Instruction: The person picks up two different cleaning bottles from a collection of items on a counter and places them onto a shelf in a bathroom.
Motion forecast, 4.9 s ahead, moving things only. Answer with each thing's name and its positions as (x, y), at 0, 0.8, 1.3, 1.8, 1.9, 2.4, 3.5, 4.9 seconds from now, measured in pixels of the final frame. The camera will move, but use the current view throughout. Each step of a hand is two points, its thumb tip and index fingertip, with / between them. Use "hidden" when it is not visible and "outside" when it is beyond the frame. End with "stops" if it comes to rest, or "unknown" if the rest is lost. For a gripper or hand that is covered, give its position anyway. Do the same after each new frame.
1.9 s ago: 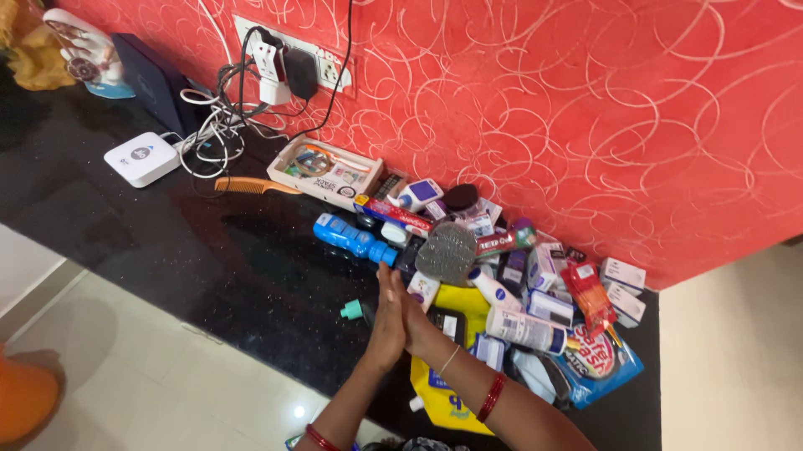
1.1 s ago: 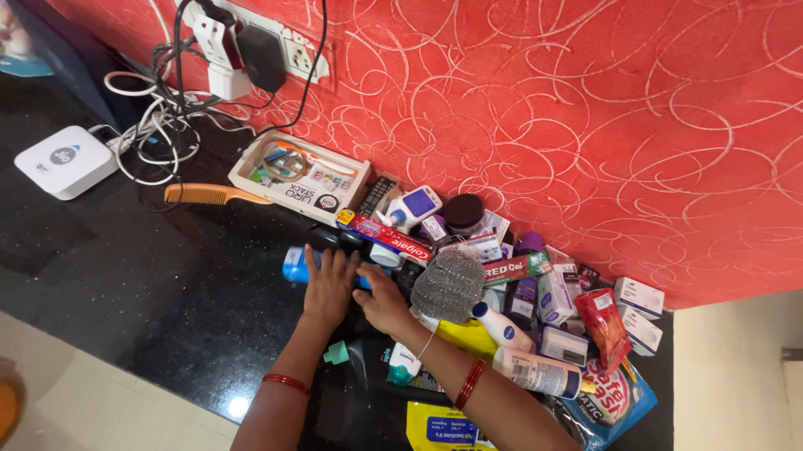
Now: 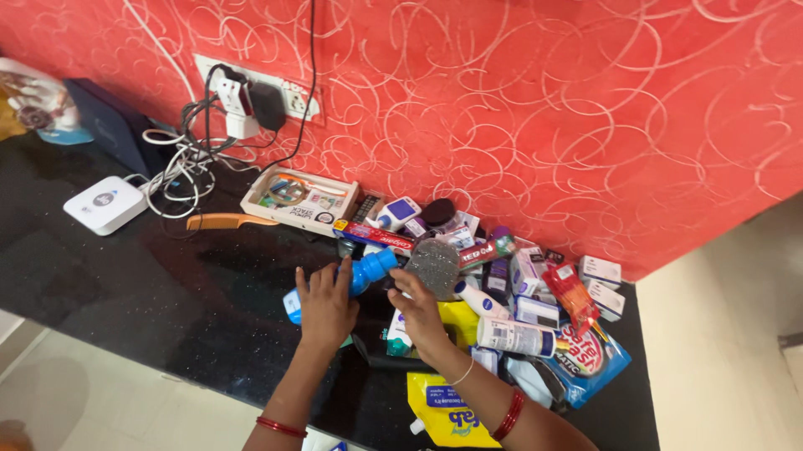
light blue fabric softener bottle: (339, 284) (441, 293) (528, 343) outside outside outside hidden hidden
left hand: (351, 301)/(346, 256) (440, 318)/(429, 268) (513, 362)/(517, 327) outside outside outside outside unknown
right hand: (389, 292)/(391, 272) (455, 313)/(449, 296) (528, 373)/(523, 353) outside outside outside outside unknown

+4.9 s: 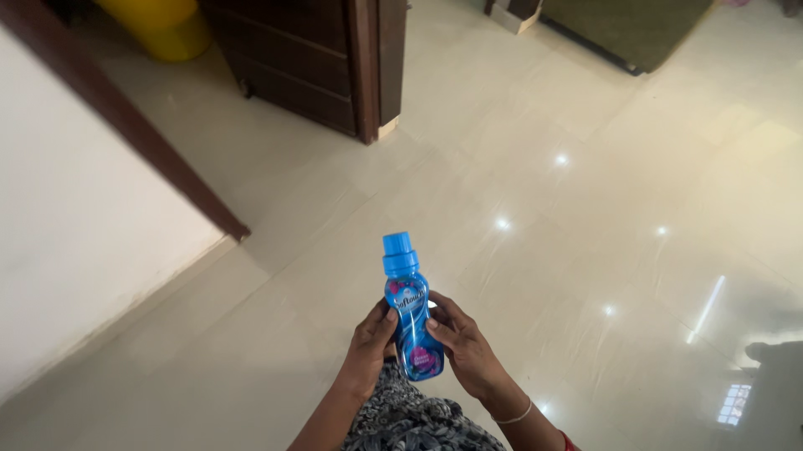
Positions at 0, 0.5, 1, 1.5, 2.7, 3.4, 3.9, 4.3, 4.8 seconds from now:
light blue fabric softener bottle: (410, 309) (414, 199) (433, 138) (488, 80) outside outside outside outside outside
left hand: (392, 308)/(402, 293) (401, 196)/(410, 191) (434, 137)/(432, 133) (494, 82)/(483, 79) outside outside outside outside outside
right hand: (428, 318)/(420, 292) (422, 210)/(425, 190) (439, 156)/(439, 137) (491, 85)/(492, 71) outside outside outside outside outside

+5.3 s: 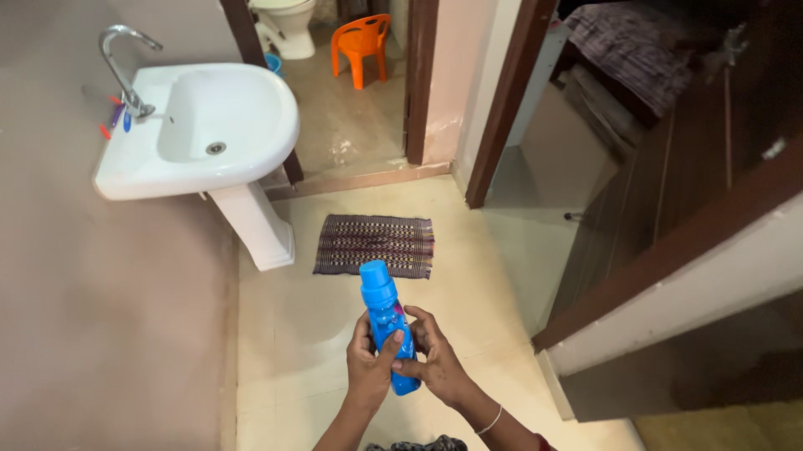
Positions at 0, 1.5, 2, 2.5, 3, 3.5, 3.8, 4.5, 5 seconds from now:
light blue fabric softener bottle: (389, 328) (370, 159) (396, 112) (391, 101) (344, 63) (331, 52) (330, 37) (343, 10) outside
left hand: (400, 332)/(386, 309) (367, 151)/(372, 150) (413, 119)/(404, 116) (406, 102)/(393, 103) (349, 53)/(342, 57) (327, 40)/(333, 50) (332, 35)/(327, 38) (343, 5)/(341, 9) outside
right hand: (393, 365)/(405, 308) (389, 109)/(377, 110) (386, 67)/(380, 67) (379, 62)/(379, 69) (341, 24)/(337, 35) (327, 27)/(331, 31) (326, 15)/(328, 16) outside outside

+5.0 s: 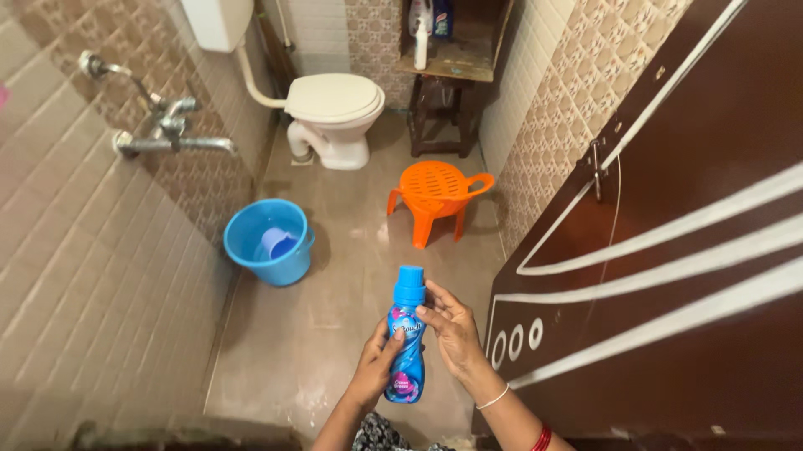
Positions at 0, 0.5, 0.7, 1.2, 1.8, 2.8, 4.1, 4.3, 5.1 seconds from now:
light blue fabric softener bottle: (405, 336) (367, 248) (366, 233) (377, 203) (420, 131) (378, 89) (356, 66) (366, 43) (386, 18)
left hand: (401, 331)/(405, 312) (358, 233)/(378, 237) (352, 219)/(378, 230) (364, 189)/(387, 208) (428, 161)/(402, 120) (392, 98)/(386, 88) (368, 70)/(365, 66) (378, 50)/(369, 44) (392, 36)/(380, 22)
right hand: (420, 311)/(422, 283) (386, 226)/(393, 205) (383, 212)/(392, 190) (405, 159)/(399, 155) (415, 99)/(422, 99) (368, 52)/(374, 53) (354, 30)/(357, 36) (362, 10)/(366, 16) outside

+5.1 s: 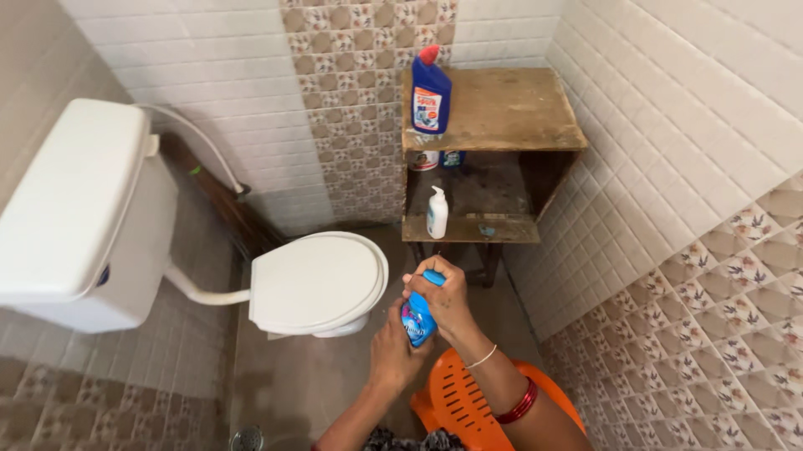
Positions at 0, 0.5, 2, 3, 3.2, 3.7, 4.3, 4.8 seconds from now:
light blue fabric softener bottle: (419, 314) (394, 245) (408, 297) (469, 358) (478, 373) (503, 386) (550, 386) (529, 364)
left hand: (431, 334)/(402, 300) (401, 268)/(385, 235) (414, 319)/(399, 283) (467, 375)/(458, 333) (479, 389)/(470, 347) (501, 405)/(493, 362) (549, 403)/(532, 365) (526, 381)/(512, 343)
right hand: (406, 279)/(417, 281) (379, 228)/(392, 207) (401, 300)/(409, 279) (465, 364)/(475, 337) (474, 378)/(485, 351) (498, 393)/(506, 368) (549, 394)/(549, 366) (529, 374)/(530, 347)

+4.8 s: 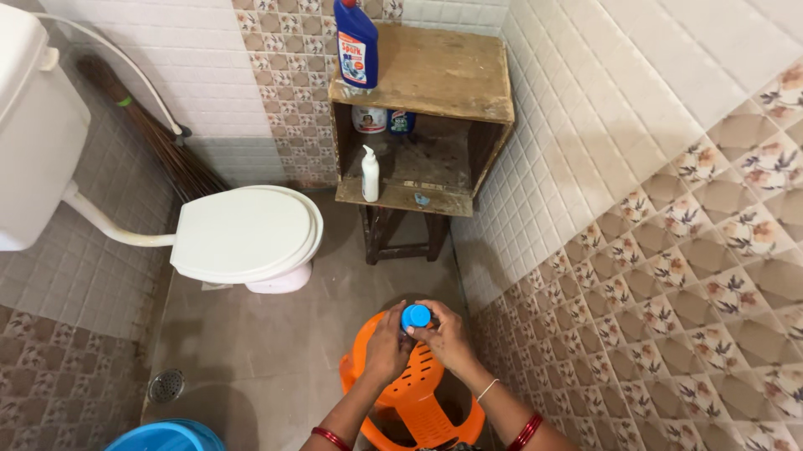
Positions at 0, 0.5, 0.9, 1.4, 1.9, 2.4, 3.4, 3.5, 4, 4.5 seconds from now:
light blue fabric softener bottle: (414, 322) (406, 315) (404, 299) (397, 261) (384, 239) (404, 235) (446, 180) (450, 175) (450, 172) (448, 180)
left hand: (410, 338)/(403, 301) (401, 332)/(393, 294) (400, 316)/(391, 280) (392, 280)/(383, 246) (379, 256)/(374, 225) (397, 254)/(390, 229) (442, 191)/(436, 177) (447, 187)/(441, 173) (452, 178)/(449, 162) (456, 177)/(457, 172)
right hand: (409, 330)/(417, 306) (401, 323)/(408, 299) (402, 305)/(409, 283) (396, 265)/(400, 245) (382, 242)/(391, 225) (402, 231)/(410, 221) (444, 185)/(448, 173) (447, 178)/(451, 166) (454, 169)/(459, 161) (465, 193)/(462, 180)

